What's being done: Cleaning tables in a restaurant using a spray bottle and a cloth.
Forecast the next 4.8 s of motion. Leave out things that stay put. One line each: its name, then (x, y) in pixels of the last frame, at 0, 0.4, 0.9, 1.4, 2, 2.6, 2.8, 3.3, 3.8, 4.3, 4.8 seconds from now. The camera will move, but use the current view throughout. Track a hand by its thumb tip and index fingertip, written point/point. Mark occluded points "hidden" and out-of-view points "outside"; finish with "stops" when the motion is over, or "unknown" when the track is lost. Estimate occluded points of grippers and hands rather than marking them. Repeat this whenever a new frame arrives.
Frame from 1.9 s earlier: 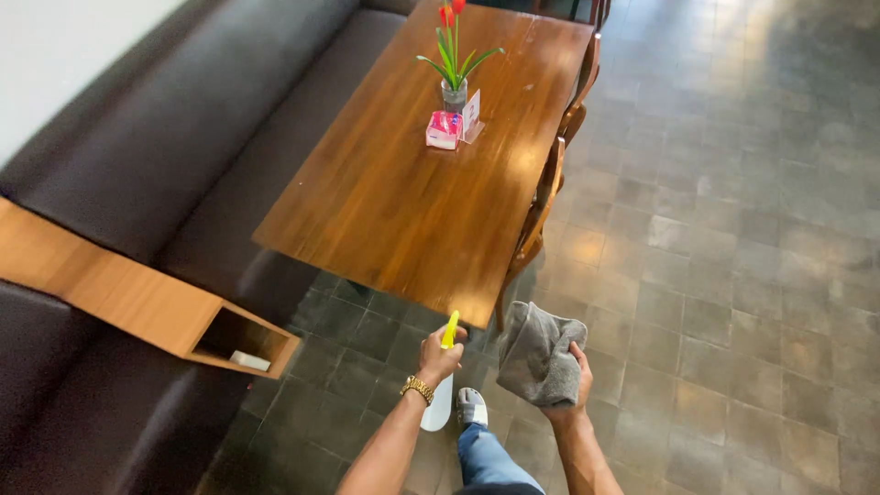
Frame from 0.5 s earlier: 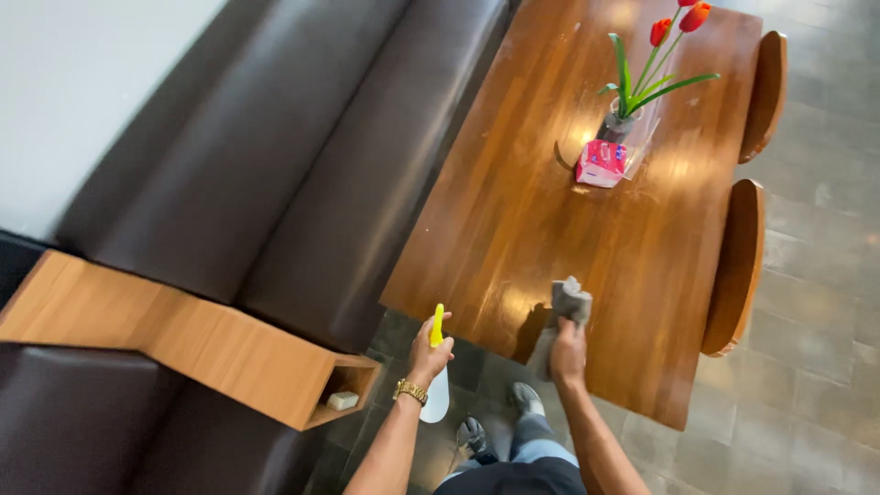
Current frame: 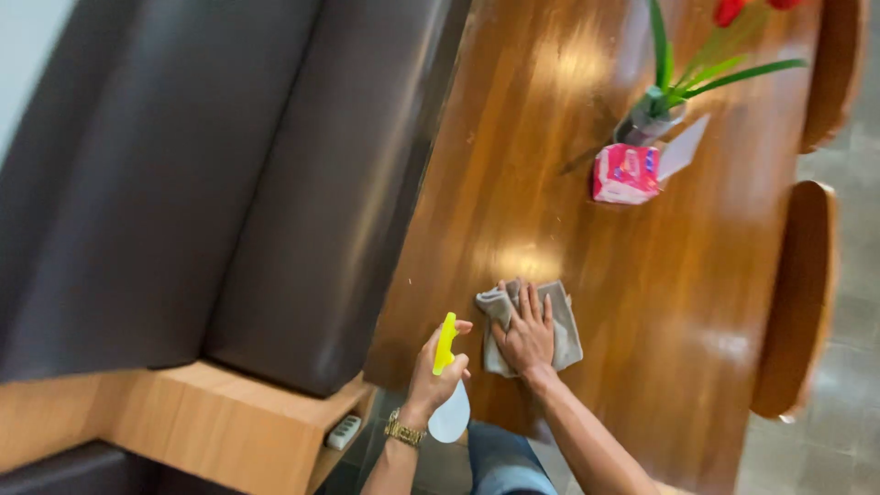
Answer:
spray bottle with yellow trigger: (447, 385) (402, 273) (356, 338) (326, 415) (430, 331) (504, 342) (501, 384) (533, 493) (647, 385) (621, 377) (622, 372)
grey cleaning cloth: (529, 327) (494, 138) (454, 195) (427, 356) (470, 309) (502, 407) (638, 358) (657, 455) (726, 238) (686, 363) (664, 303)
left hand: (462, 360)/(466, 329) (413, 268)/(417, 242) (360, 330)/(356, 303) (340, 390)/(339, 359) (433, 325)/(439, 295) (500, 332)/(509, 303) (496, 369)/(507, 338) (523, 466)/(527, 433) (626, 375)/(605, 348) (621, 364)/(566, 380) (756, 422)/(734, 414)
right hand: (493, 324)/(501, 284) (469, 147)/(462, 111) (434, 210)/(448, 166) (422, 376)/(400, 342) (456, 328)/(448, 301) (487, 431)/(481, 392) (618, 361)/(634, 331) (618, 453)/(655, 428) (694, 241)/(720, 206) (675, 392)/(654, 359) (657, 327)/(637, 304)

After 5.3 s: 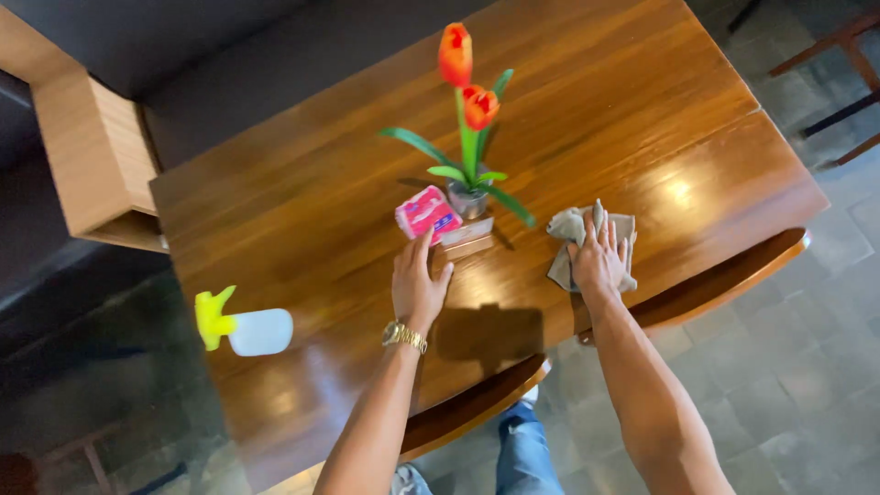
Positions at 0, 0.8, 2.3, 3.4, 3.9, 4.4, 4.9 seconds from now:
grey cleaning cloth: (593, 249) (549, 257) (472, 188) (362, 139) (418, 181) (458, 289) (433, 105)
acrylic table number sign: (467, 238) (337, 247) (339, 250) (320, 238) (334, 232) stops
left hand: (450, 264)/(430, 229) (331, 266)/(308, 267) (384, 286)/(351, 298) (326, 248)/(323, 240) (337, 246)/(335, 240) (334, 247)/(330, 242) (333, 244)/(327, 239)
right hand: (567, 251)/(588, 214) (502, 259)/(521, 221) (454, 198)/(455, 155) (339, 146)/(354, 112) (401, 194)/(406, 146) (444, 302)/(450, 260) (416, 114)/(428, 81)

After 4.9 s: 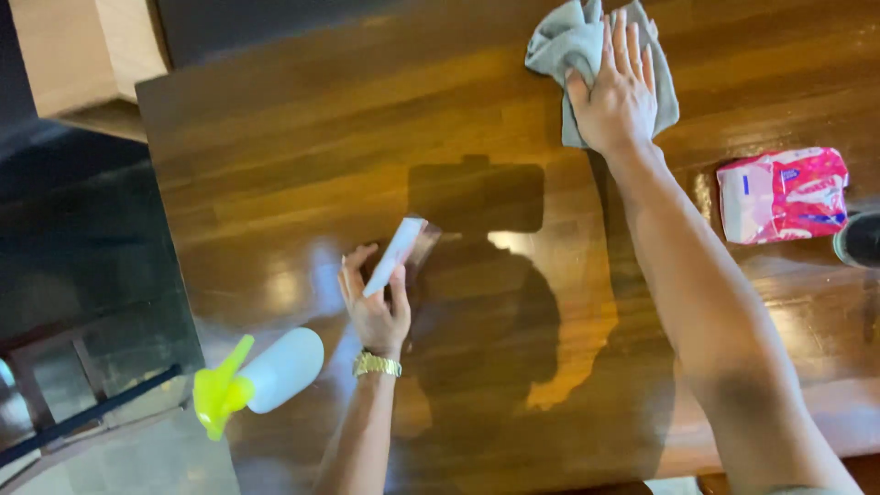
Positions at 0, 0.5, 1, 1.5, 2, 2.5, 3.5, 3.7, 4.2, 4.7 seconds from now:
grey cleaning cloth: (602, 71) (607, 384) (637, 287) (653, 361) stops
acrylic table number sign: (400, 256) (404, 259) (431, 286) (521, 336) (568, 331) (592, 280) (613, 300) (616, 294) (634, 297) (634, 297)
pink tissue pack: (782, 195) (782, 195) (782, 195) (782, 195) (782, 195) (782, 195) (768, 191) (728, 156) (607, 189) (612, 183)
glass vase with red tulips: (861, 239) (861, 239) (861, 239) (861, 239) outside (658, 208) (647, 265) stops
left hand: (399, 267)/(390, 255) (406, 270)/(395, 256) (430, 296)/(416, 282) (508, 343)/(505, 332) (548, 332)/(541, 326) (569, 279)/(558, 275) (638, 300)/(591, 244) (643, 294)/(591, 248) (570, 277)/(536, 231) (571, 259)/(556, 222)
right hand: (573, 85)/(614, 28) (583, 393)/(612, 342) (612, 297)/(654, 244) outside outside (651, 251)/(682, 197) (719, 235)/(858, 173) (712, 195)/(804, 115) (624, 232)/(614, 134) (671, 276)/(713, 203)

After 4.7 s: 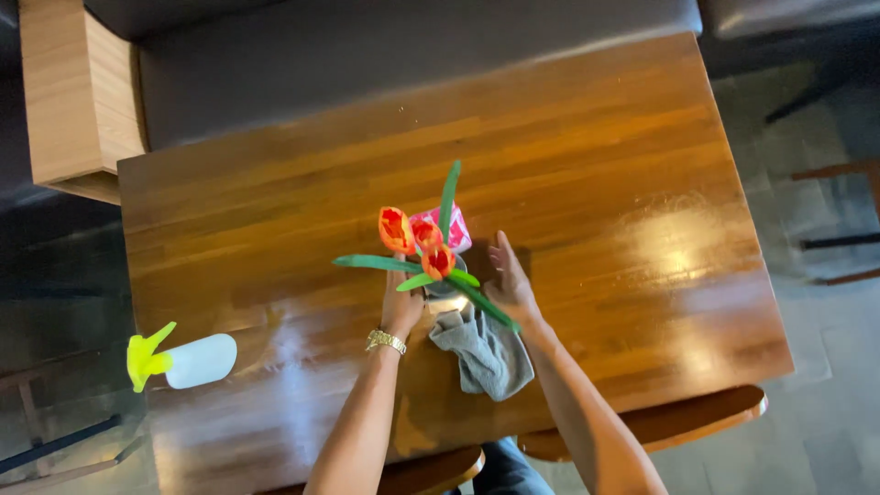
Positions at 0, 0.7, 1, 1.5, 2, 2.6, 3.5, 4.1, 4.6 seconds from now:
spray bottle with yellow trigger: (186, 360) (186, 360) (190, 355) (312, 394) (521, 353) (558, 399) (568, 395) (548, 328) (542, 310)
grey cleaning cloth: (483, 351) (425, 357) (354, 290) (427, 366) (704, 295) (724, 307) (545, 335) (575, 212) (677, 104)
left hand: (417, 276)/(401, 250) (311, 383)/(273, 378) (196, 351)/(133, 341) (324, 386)/(323, 377) (556, 348)/(506, 310) (594, 375)/(589, 364) (588, 378)/(570, 351) (559, 308)/(541, 289) (559, 289)/(551, 264)
right hand: (482, 286)/(502, 237) (407, 386)/(404, 345) (324, 311)/(331, 271) (402, 400)/(407, 354) (697, 304)/(739, 278) (755, 329)/(753, 313) (543, 358)/(533, 319) (576, 224)/(584, 183) (668, 111)/(693, 81)

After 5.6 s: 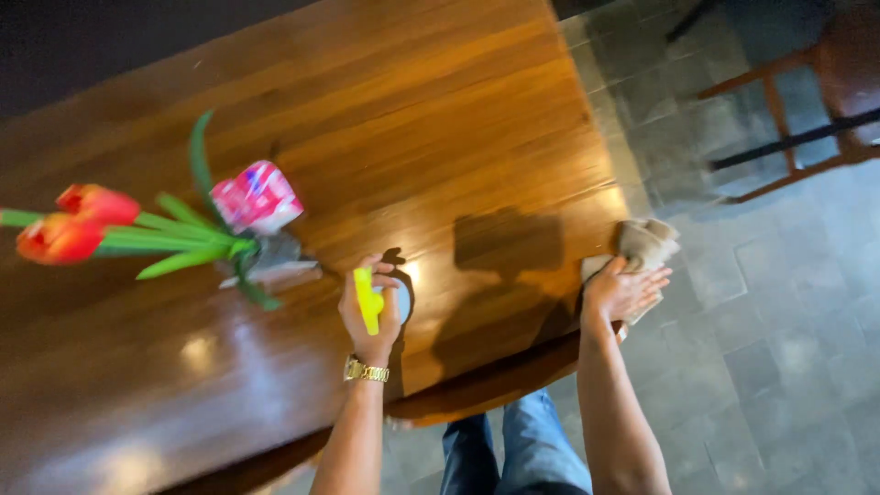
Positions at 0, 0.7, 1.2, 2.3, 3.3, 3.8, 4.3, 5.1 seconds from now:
spray bottle with yellow trigger: (384, 300) (301, 409) (495, 257) (491, 57) (457, 11) (357, 35) (305, 63) outside
grey cleaning cloth: (630, 267) (364, 357) (588, 222) (442, 16) (440, 16) (285, 93) (96, 141) outside
left hand: (385, 283)/(376, 257) (303, 395)/(271, 379) (491, 242)/(471, 216) (478, 54)/(446, 45) (440, 21)/(407, 30) (342, 42)/(308, 55) (301, 66)/(277, 88) outside/(491, 16)
right hand: (614, 236)/(658, 238) (363, 396)/(340, 366) (571, 244)/(584, 192) (437, 41)/outside (474, 30)/(428, 51) (311, 110)/(261, 118) (117, 146)/(69, 154) outside/(532, 3)

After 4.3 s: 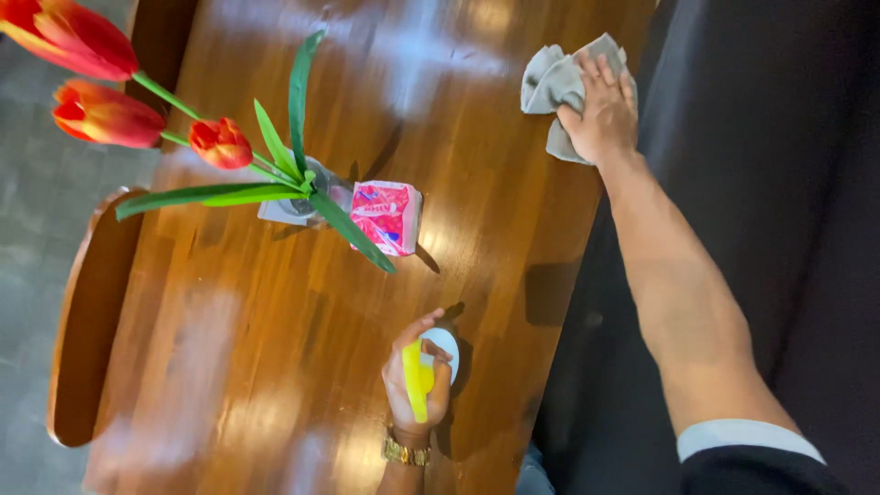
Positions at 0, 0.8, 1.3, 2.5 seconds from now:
spray bottle with yellow trigger: (429, 367) outside outside (487, 213)
grey cleaning cloth: (577, 94) outside (497, 335) (529, 164)
left hand: (438, 357)/(430, 322) outside outside (487, 210)/(468, 173)
right hand: (561, 109)/(579, 59) outside (467, 341)/(493, 309) (525, 213)/(492, 163)

